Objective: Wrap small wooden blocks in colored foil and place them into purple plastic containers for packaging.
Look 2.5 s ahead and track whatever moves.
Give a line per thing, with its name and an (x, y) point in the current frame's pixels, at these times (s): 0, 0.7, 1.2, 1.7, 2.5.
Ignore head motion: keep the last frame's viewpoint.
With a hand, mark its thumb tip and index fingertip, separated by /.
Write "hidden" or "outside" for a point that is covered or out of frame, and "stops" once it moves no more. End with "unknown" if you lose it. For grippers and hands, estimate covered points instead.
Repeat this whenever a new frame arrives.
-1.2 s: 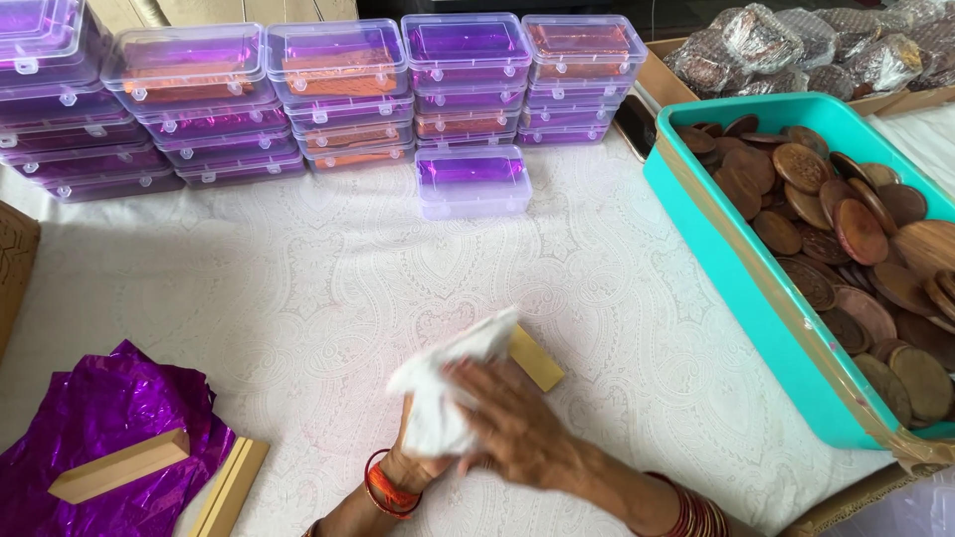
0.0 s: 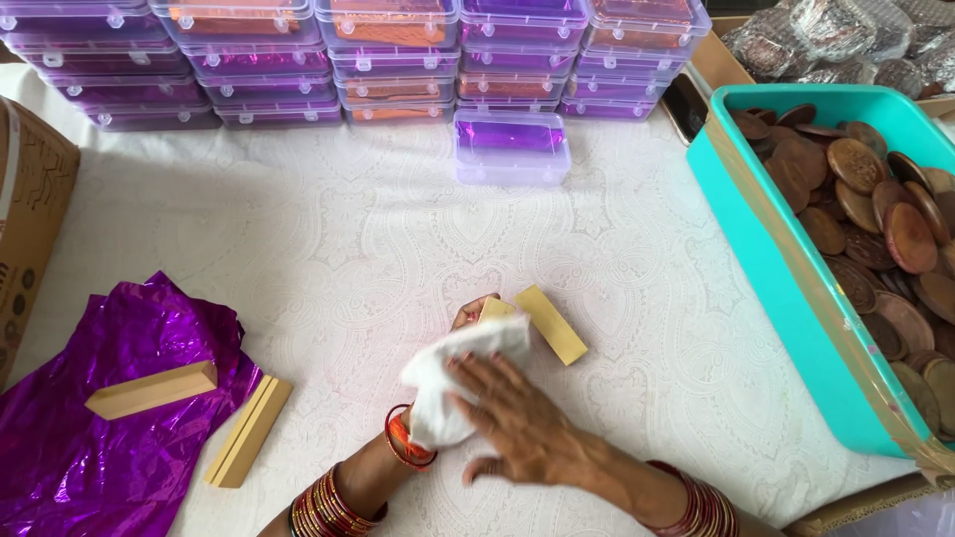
white cloth: (455, 379) (472, 351) (461, 378) (461, 384) (471, 367)
left hand: (442, 375)/(491, 326) (448, 376)/(508, 357) (426, 346)/(494, 328) (437, 353)/(488, 340) (467, 400)/(486, 330)
right hand: (467, 478)/(451, 384) (478, 436)/(465, 349) (484, 454)/(469, 350) (467, 480)/(454, 373) (471, 444)/(480, 341)

